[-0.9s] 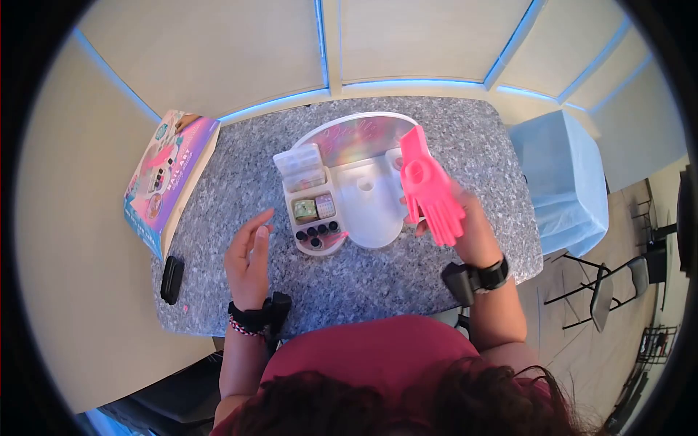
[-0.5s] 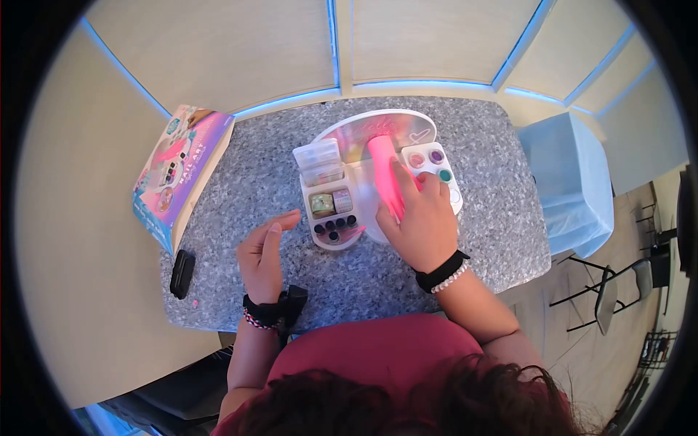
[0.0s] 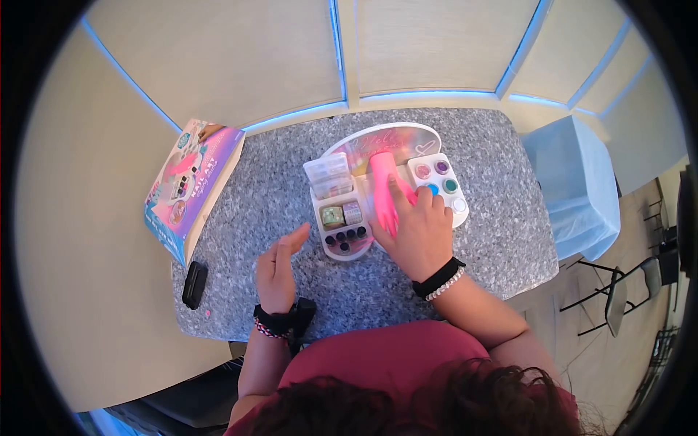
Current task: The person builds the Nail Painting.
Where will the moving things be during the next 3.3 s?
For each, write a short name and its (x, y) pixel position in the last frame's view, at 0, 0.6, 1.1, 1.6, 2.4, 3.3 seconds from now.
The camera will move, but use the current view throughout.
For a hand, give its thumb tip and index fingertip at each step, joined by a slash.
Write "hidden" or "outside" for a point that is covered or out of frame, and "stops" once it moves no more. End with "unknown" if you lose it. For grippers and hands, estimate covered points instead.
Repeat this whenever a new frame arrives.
pink plastic practice hand: (387, 191) (383, 169) (388, 174) stops
white nail art station with polishes and glitter pots: (377, 190) (378, 172) (386, 169) stops
small black case: (194, 284) (194, 284) (194, 284) (194, 284) (194, 284) (208, 274)
left hand: (282, 236)/(302, 226) (302, 224)/(309, 206) (297, 213)/(304, 198) (240, 217)/(256, 235) (265, 210)/(279, 231) (218, 288)/(192, 270)
right hand: (377, 221)/(395, 176) (381, 196)/(401, 158) (474, 180)/(454, 171) (513, 183)/(500, 199) (499, 181)/(486, 203) (498, 191)/(485, 214)

